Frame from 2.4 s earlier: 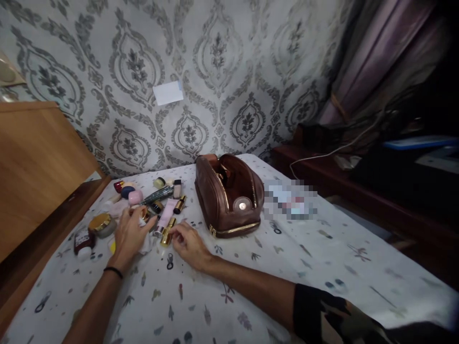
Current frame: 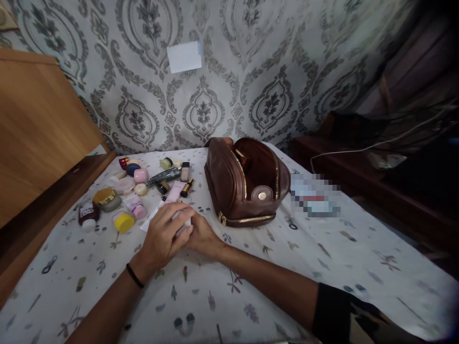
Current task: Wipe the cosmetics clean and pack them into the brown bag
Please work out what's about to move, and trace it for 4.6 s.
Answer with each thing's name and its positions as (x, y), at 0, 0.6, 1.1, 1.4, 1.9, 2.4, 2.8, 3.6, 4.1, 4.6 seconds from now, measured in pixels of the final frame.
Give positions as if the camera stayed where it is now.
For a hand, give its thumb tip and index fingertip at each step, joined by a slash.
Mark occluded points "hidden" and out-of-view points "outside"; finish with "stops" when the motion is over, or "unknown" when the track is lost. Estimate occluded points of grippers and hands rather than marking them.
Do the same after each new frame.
frosted jar with gold lid: (186, 220) (188, 213) (189, 212) (189, 212) (191, 214) (188, 219) (185, 223) (187, 213) (189, 209) (181, 222)
white wipe: (184, 223) (178, 212) (179, 213) (181, 215) (184, 220) (187, 228) (175, 216) (166, 208) (172, 207) (166, 213)
left hand: (189, 224)/(195, 213) (188, 217)/(180, 196) (183, 214)/(181, 197) (182, 218)/(186, 200) (187, 222)/(190, 200) (186, 220)/(194, 214) (181, 212)/(183, 206) (170, 208)/(176, 193) (170, 207)/(174, 189) (167, 200)/(173, 205)
right hand: (172, 236)/(173, 212) (174, 229)/(184, 207) (175, 226)/(181, 204) (175, 226)/(180, 202) (175, 229)/(182, 209) (178, 232)/(176, 216) (178, 233)/(177, 214) (175, 225)/(182, 204) (179, 220)/(186, 205) (172, 237)/(176, 211)

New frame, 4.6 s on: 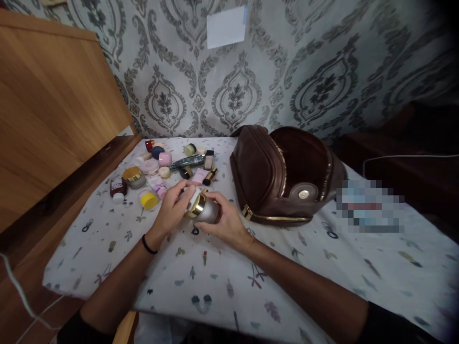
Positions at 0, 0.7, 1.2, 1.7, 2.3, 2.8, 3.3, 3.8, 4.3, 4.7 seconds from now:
frosted jar with gold lid: (205, 208) (213, 196) (207, 195) (210, 204) (214, 208) (219, 207) (224, 207) (223, 210) (229, 200) (225, 203)
white wipe: (192, 198) (203, 204) (193, 196) (194, 199) (202, 208) (203, 207) (213, 214) (208, 214) (213, 221) (211, 219)
left hand: (195, 185)/(198, 191) (206, 200)/(212, 194) (192, 182)/(197, 180) (193, 184)/(197, 182) (202, 193)/(205, 191) (206, 197)/(206, 192) (215, 207)/(217, 203) (211, 201)/(212, 201) (216, 210)/(217, 210) (214, 207)/(215, 207)
right hand: (196, 221)/(201, 197) (204, 208)/(210, 194) (201, 212)/(202, 187) (205, 210)/(205, 194) (219, 201)/(211, 199) (226, 192)/(212, 195) (228, 192)/(219, 195) (226, 197)/(220, 202) (236, 187)/(219, 195) (228, 193)/(218, 201)

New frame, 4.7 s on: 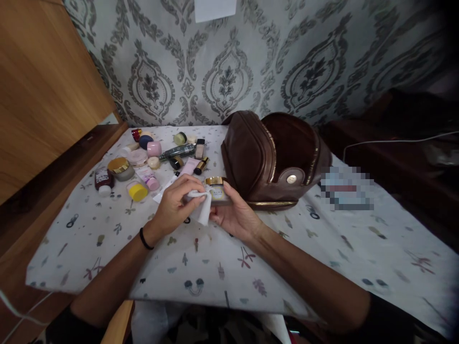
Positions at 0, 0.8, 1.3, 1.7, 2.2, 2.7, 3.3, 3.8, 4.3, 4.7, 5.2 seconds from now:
white wipe: (202, 206) (205, 209) (204, 203) (203, 205) (202, 201) (200, 202) (208, 207) (201, 204) (209, 209) (203, 199) (196, 200)
left hand: (205, 194)/(206, 195) (207, 198)/(209, 197) (202, 191)/(203, 190) (202, 191)/(203, 192) (199, 188)/(202, 188) (199, 188)/(202, 188) (205, 196)/(211, 195) (200, 190)/(204, 189) (205, 196)/(209, 195) (201, 188)/(200, 181) (216, 206)/(206, 179)
right hand: (219, 181)/(209, 189) (222, 179)/(211, 186) (219, 183)/(214, 188) (219, 179)/(209, 188) (218, 179)/(210, 185) (215, 189)/(210, 189) (219, 179)/(212, 183) (215, 186)/(212, 189) (224, 175)/(211, 187) (223, 178)/(211, 180) (217, 190)/(210, 184)

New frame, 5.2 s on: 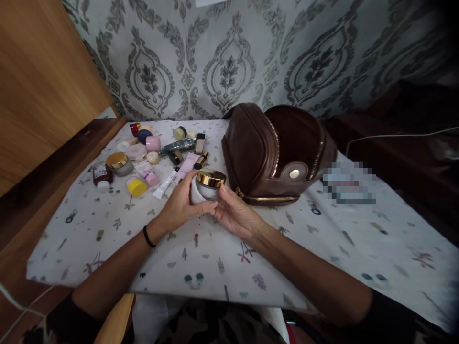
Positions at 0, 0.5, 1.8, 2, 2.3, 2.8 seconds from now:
frosted jar with gold lid: (209, 185) (212, 190) (199, 201) (198, 194) (199, 201) (204, 189)
white wipe: (196, 195) (200, 198) (179, 208) (182, 195) (182, 206) (185, 199)
left hand: (216, 201)/(206, 174) (208, 202)/(208, 178) (199, 174)/(207, 188) (196, 172)/(204, 182) (199, 173)/(199, 181) (191, 168)/(207, 183)
right hand: (217, 185)/(210, 179) (205, 192)/(210, 181) (198, 217)/(194, 181) (197, 210)/(199, 177) (195, 216)/(196, 183) (201, 203)/(206, 172)

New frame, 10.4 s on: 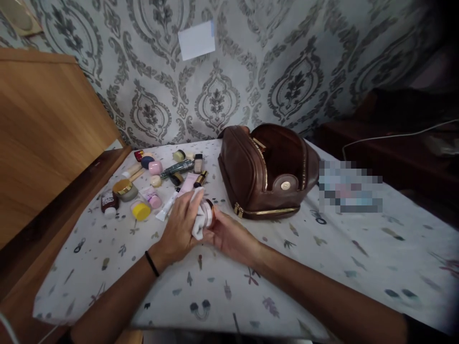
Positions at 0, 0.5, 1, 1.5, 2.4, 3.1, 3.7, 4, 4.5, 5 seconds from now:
white wipe: (199, 217) (184, 216) (181, 227) (197, 236) (189, 230) (185, 225) (188, 228) stops
small jar with rose-gold lid: (207, 214) (197, 226) (203, 224) (206, 221) (203, 221) stops
left hand: (211, 229)/(205, 190) (196, 206)/(202, 204) (200, 215)/(205, 210) (218, 245)/(216, 205) (215, 242)/(211, 202) (211, 233)/(207, 200) (214, 240)/(211, 203) stops
right hand: (212, 203)/(203, 213) (200, 226)/(192, 212) (202, 229)/(192, 210) (205, 227)/(195, 214) (207, 214)/(195, 220) (205, 215)/(194, 220) (209, 211)/(195, 225) (208, 210)/(193, 219) stops

